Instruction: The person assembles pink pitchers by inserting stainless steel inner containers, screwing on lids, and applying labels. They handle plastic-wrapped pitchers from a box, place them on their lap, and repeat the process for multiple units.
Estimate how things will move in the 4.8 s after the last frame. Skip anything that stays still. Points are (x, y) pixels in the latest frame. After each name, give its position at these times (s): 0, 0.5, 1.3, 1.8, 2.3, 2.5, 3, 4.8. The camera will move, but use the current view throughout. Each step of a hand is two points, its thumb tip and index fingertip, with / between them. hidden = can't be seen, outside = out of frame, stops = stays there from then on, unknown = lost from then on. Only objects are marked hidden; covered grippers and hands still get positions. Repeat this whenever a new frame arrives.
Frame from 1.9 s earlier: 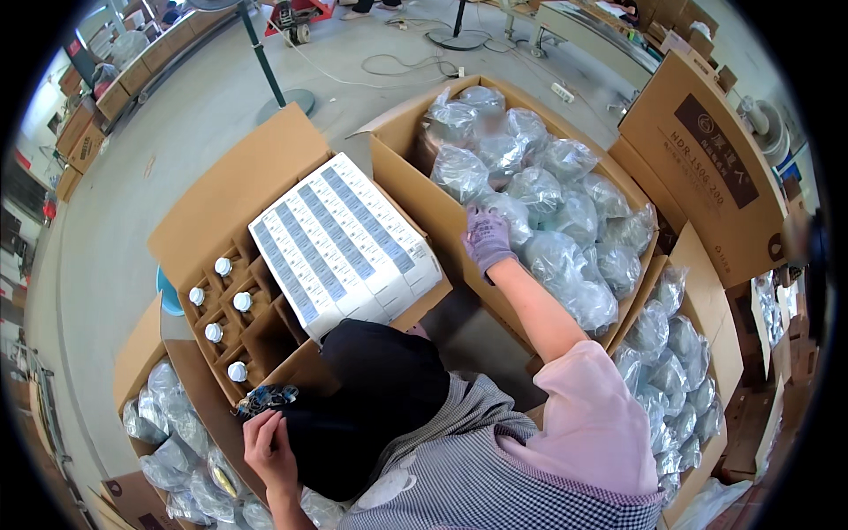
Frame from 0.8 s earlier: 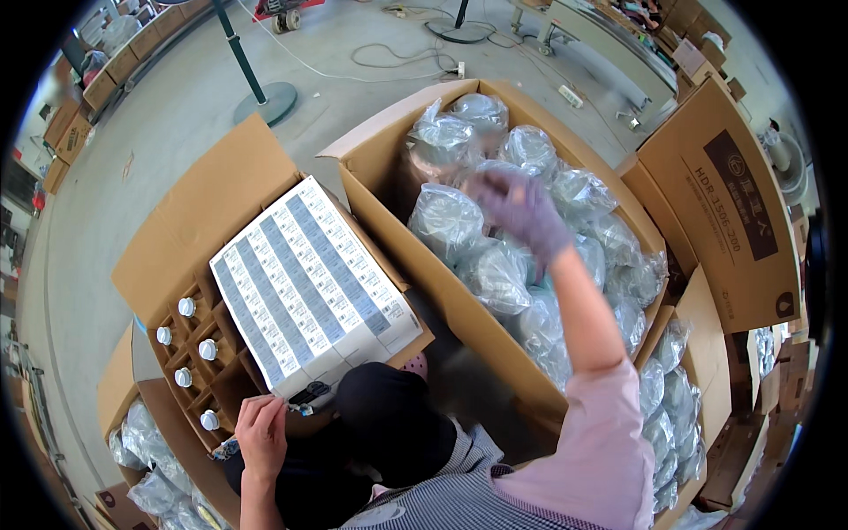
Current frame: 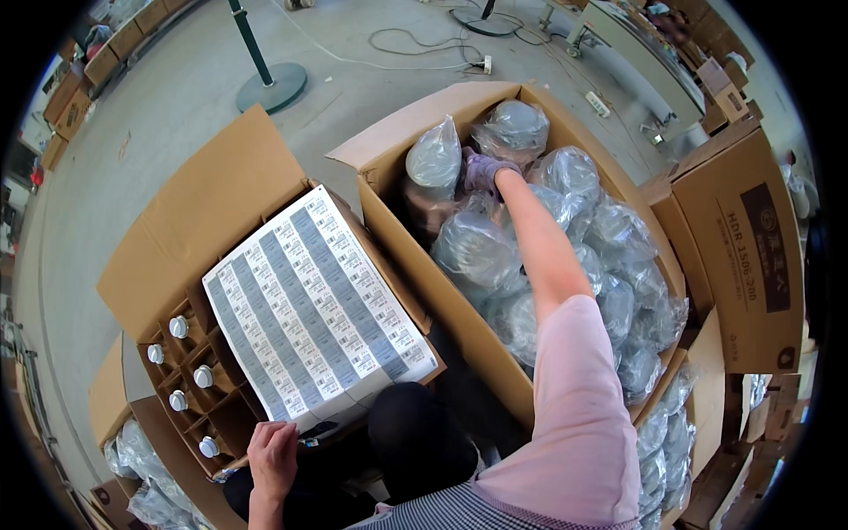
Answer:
pink pitcher body: (432, 192) (468, 173) (477, 152) (269, 413) (331, 496) (334, 520) (332, 527) outside
clear plastic bag: (433, 162) (475, 154) (543, 80) (319, 458) (323, 487) (324, 516) outside outside
grey round screw lid: hidden hidden (575, 39) (349, 476) (266, 479) (241, 515) (233, 528) outside
small blue and white sticker: hidden hidden (393, 198) hidden hidden hidden hidden outside
left hand: (295, 433)/(294, 427) (297, 427)/(296, 422) (290, 425)/(293, 409) (253, 431)/(235, 399) (276, 485)/(282, 464) outside/(282, 529) outside outside
right hand: (461, 186)/(462, 161) (443, 223)/(447, 214) (478, 127)/(471, 97) outside outside/(252, 529) outside outside/(244, 508) outside/(248, 526)

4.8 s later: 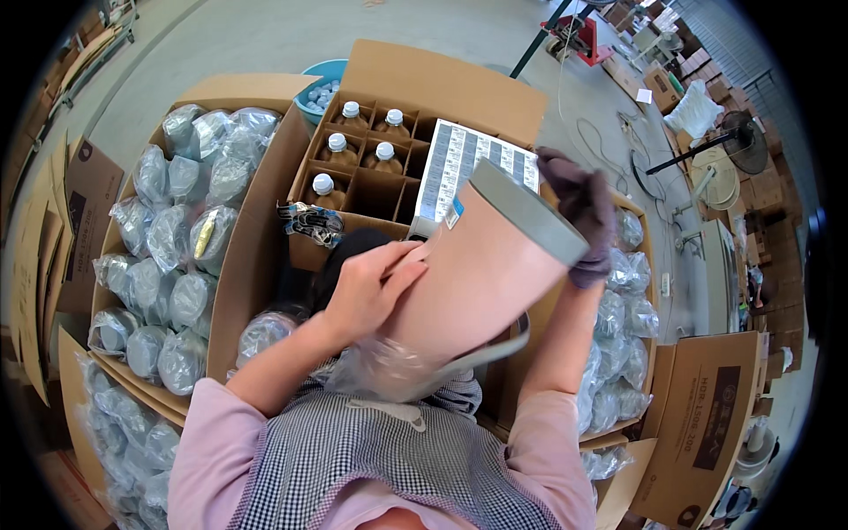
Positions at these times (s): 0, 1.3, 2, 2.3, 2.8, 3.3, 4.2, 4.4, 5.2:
pink pitcher body: (464, 285) (444, 285) (435, 281) (427, 279) (433, 290) (433, 281) stops
clear plastic bag: (382, 368) (396, 363) (395, 353) (392, 354) (396, 360) (397, 347) stops
grey round screw lid: (530, 212) (459, 179) (459, 175) (452, 174) (450, 171) (465, 176) stops
small blue and white sticker: (454, 212) (457, 233) (430, 202) (397, 205) (335, 200) (302, 198) hidden hidden hidden
left hand: (417, 264)/(419, 237) (434, 226)/(433, 220) (416, 206)/(411, 201) (384, 207)/(380, 191) (445, 214)/(450, 174) (315, 208)/(299, 192) (321, 216)/(316, 210) (322, 213)/(308, 199) (305, 206)/(302, 206)
right hand: (599, 174)/(554, 169) (499, 174)/(480, 167) (486, 163)/(479, 164) (482, 172)/(474, 156) (474, 166)/(466, 163) (492, 161)/(492, 182) (493, 163)/(492, 171) stops

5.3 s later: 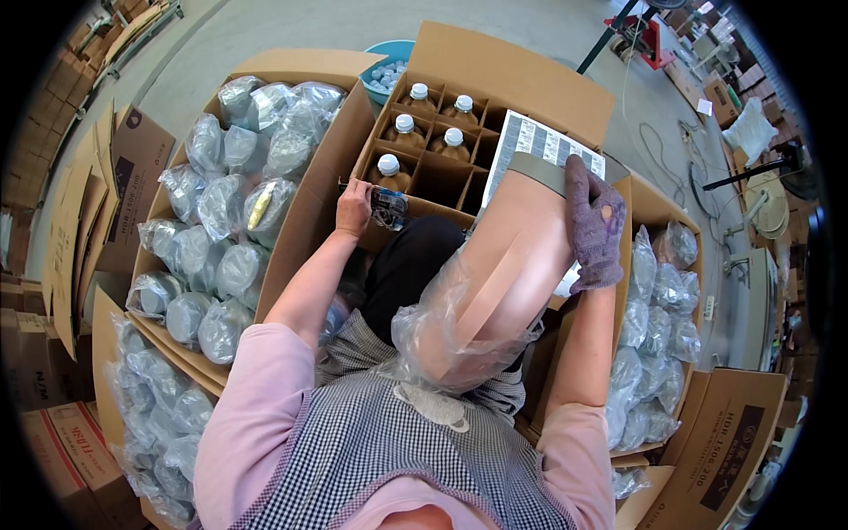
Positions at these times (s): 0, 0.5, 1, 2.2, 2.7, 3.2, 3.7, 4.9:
pink pitcher body: (498, 276) (507, 271) (492, 274) (499, 243) (499, 243) (499, 243) (499, 243) (510, 243)
clear plastic bag: (448, 339) (480, 366) (441, 350) (454, 360) (454, 360) (454, 360) (454, 360) (462, 335)
grey round screw lid: (541, 174) (538, 171) (529, 176) (499, 149) (499, 149) (499, 149) (499, 149) (528, 140)
grey and white barcode label: hidden hidden hidden (558, 253) (563, 257) (560, 258) (555, 252) (462, 91)
left hand: (372, 186)/(370, 186) (482, 311)/(469, 255) (510, 182)/(503, 149) (530, 221)/(543, 203) (551, 251)/(561, 247) (545, 255)/(559, 250) (542, 262)/(544, 257) (447, 89)/(446, 86)
right hand: (572, 163)/(570, 170) (572, 162)/(565, 177) (587, 171)/(558, 172) (559, 270)/(573, 247) (556, 266)/(565, 255) (552, 271)/(560, 254) (552, 287)/(559, 250) (564, 137)/(557, 136)

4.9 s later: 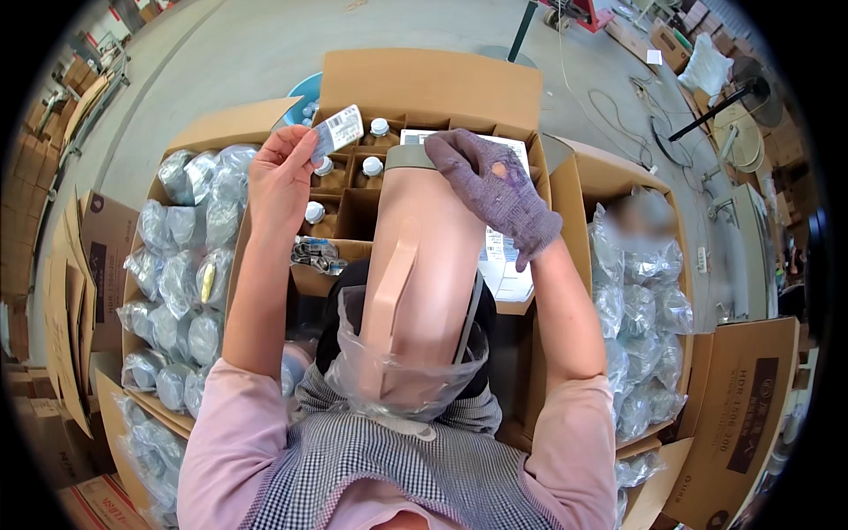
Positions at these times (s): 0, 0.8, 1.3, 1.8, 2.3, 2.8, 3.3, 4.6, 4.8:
pink pitcher body: (417, 278) (408, 315) (410, 312) (412, 311) (404, 318) (414, 320) (430, 337) (414, 286) (414, 286)
clear plastic bag: (404, 371) (390, 386) (392, 384) (392, 387) (386, 390) (396, 388) (366, 385) (356, 390) (356, 390)
grey round screw lid: (421, 159) (422, 192) (423, 194) (420, 197) (403, 211) (411, 221) (385, 446) (294, 147) (429, 147)
grey and white barcode label: (337, 131) (430, 236) (433, 233) (432, 233) (427, 245) (435, 240) hidden hidden hidden
left hand: (316, 138)/(316, 134) (409, 223)/(399, 217) (410, 221)/(403, 216) (394, 229)/(367, 190) (403, 195)/(393, 158) (429, 288)/(386, 214) (391, 301)/(406, 282) (345, 183)/(386, 126) (345, 202)/(388, 117)
right hand: (439, 151)/(443, 148) (443, 227)/(440, 179) (449, 243)/(443, 182) (453, 244)/(439, 178) (460, 255)/(423, 176) (474, 252)/(433, 173) (471, 282)/(468, 240) (591, 227)/(546, 140) (578, 167)/(528, 123)

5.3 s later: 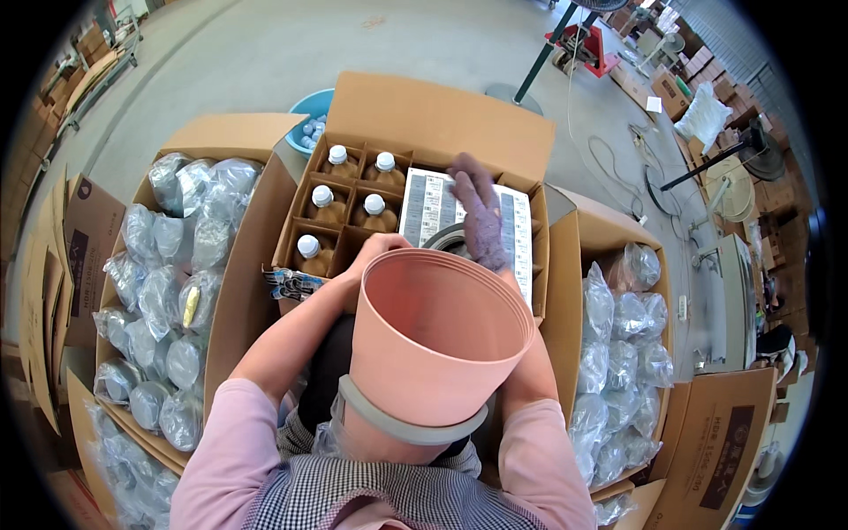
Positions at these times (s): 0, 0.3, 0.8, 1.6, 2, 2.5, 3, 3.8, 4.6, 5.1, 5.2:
pink pitcher body: (427, 355) (427, 355) (427, 355) (427, 355) (427, 355) (427, 355) (410, 347) (415, 361) (417, 373) (427, 383) (427, 385)
grey round screw lid: (450, 242) (479, 262) (493, 258) (463, 182) (480, 208) (499, 207) (467, 229) stops
shiny steel inner container: (375, 211) (375, 211) (375, 211) (375, 211) (375, 211) (375, 211) (369, 208) (476, 159) (421, 287) (434, 306) (438, 314)
left hand: (408, 252)/(411, 251) (421, 264)/(424, 258) (426, 244)/(419, 236) (470, 237)/(462, 177) (474, 267)/(497, 231) (453, 229)/(470, 197) (333, 255)/(379, 294) (420, 136)/(454, 124) (376, 256)/(437, 208) (396, 274)/(438, 216) (398, 276)/(438, 216)
right hand: (470, 172)/(468, 160) (453, 257)/(473, 235) (468, 275)/(484, 244) (451, 208)/(479, 160) (510, 200)/(493, 180) (505, 193)/(491, 191) (370, 218)/(374, 196) (601, 117)/(569, 90) (442, 313)/(431, 256) (457, 337)/(428, 269) (463, 351)/(415, 280)

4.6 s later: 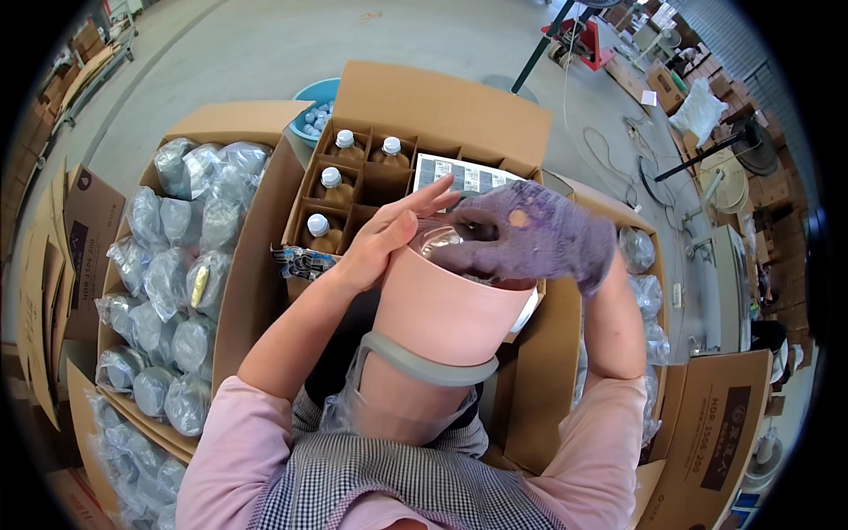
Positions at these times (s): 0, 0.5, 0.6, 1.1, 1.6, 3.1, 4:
pink pitcher body: (435, 331) (444, 341) (445, 342) (439, 353) (421, 349) (428, 331) (428, 331)
grey round screw lid: (472, 208) (472, 208) (472, 208) (472, 208) (472, 208) (452, 123) (490, 240)
shiny steel inner container: (441, 245) (453, 264) (459, 268) (446, 285) (443, 298) (438, 248) hidden
left hand: (404, 212)/(449, 180) (421, 230)/(450, 188) (423, 232)/(451, 188) (421, 237)/(452, 211) (390, 209)/(436, 227) (401, 158)/(405, 114) (456, 263)/(459, 214)
right hand: (459, 270)/(445, 223) (473, 294)/(444, 234) (480, 305)/(434, 242) (462, 309)/(434, 259) (416, 286)/(432, 260) (479, 138)/(444, 150) (489, 215)/(463, 195)

